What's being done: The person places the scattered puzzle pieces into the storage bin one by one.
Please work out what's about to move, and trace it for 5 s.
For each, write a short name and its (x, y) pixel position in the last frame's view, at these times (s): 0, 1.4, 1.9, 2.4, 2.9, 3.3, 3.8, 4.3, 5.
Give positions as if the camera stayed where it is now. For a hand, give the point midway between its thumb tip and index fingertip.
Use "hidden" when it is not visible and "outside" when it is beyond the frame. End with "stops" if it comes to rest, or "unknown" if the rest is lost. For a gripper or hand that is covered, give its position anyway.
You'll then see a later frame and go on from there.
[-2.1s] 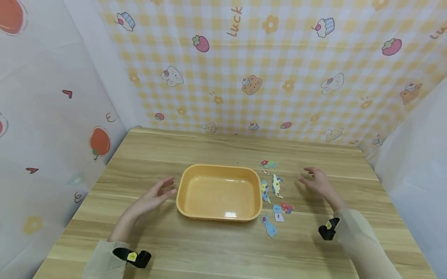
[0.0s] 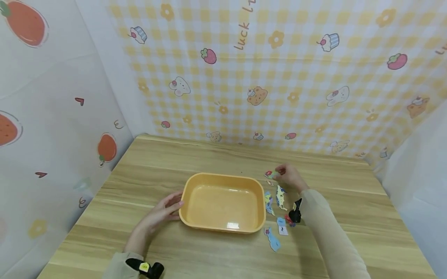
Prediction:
red and green puzzle piece: (272, 174) (276, 173) (276, 172) (273, 172) (269, 174) (258, 176) (248, 179) (234, 184) (217, 189)
right hand: (273, 175) (279, 174) (279, 173) (276, 173) (272, 175) (261, 178) (251, 181) (237, 184) (219, 188)

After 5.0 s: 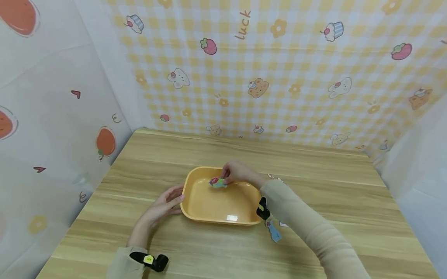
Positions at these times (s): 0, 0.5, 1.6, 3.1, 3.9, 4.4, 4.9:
red and green puzzle piece: (218, 183) (208, 186) stops
right hand: (220, 182) (208, 186) (213, 181) (267, 172) (279, 179) (278, 185) (280, 180)

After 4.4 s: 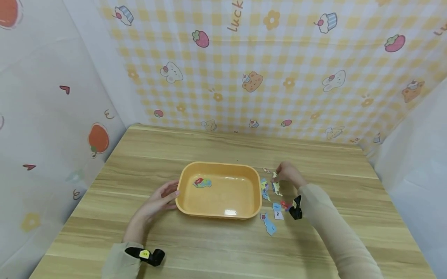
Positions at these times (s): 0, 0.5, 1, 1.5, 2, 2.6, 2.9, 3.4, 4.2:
long pale yellow puzzle piece: (276, 184) (279, 182) (281, 180) (280, 174) (273, 168) (252, 167) (238, 171) (228, 177) (227, 181)
right hand: (273, 179) (274, 175) (281, 172) (282, 168) (277, 163) (257, 166) (243, 173) (233, 179) (232, 181)

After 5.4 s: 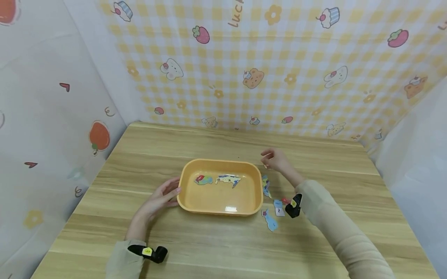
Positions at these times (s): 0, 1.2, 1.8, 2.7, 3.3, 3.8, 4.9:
tiny orange and white puzzle piece: (266, 167) (266, 169) (267, 166) (269, 162) (265, 163) (257, 166) (243, 180)
right hand: (260, 158) (264, 170) (266, 166) (263, 164) (261, 165) (254, 167) (239, 180)

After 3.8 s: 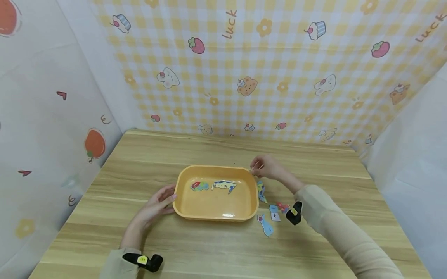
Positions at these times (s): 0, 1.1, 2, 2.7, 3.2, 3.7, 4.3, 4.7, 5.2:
tiny orange and white puzzle piece: (252, 170) (239, 184) (242, 189) stops
right hand: (249, 171) (235, 184) (233, 179) (245, 167) (257, 179) (257, 187) (257, 187) (258, 185) (262, 184)

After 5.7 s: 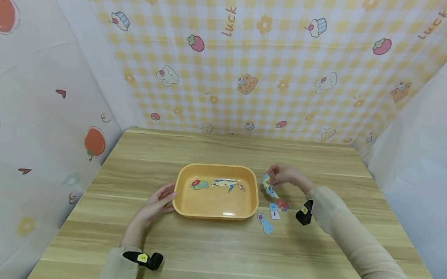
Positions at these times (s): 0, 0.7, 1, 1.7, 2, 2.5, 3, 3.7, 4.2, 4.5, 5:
blue and yellow puzzle piece: (269, 187) (270, 193) (270, 193) (270, 193) (271, 195) (271, 197) (271, 198) (256, 195) (239, 192) (231, 190) (224, 190)
right hand: (265, 181) (267, 188) (266, 188) (265, 188) (267, 192) (267, 195) (267, 194) (251, 190) (235, 188) (230, 187) (224, 185)

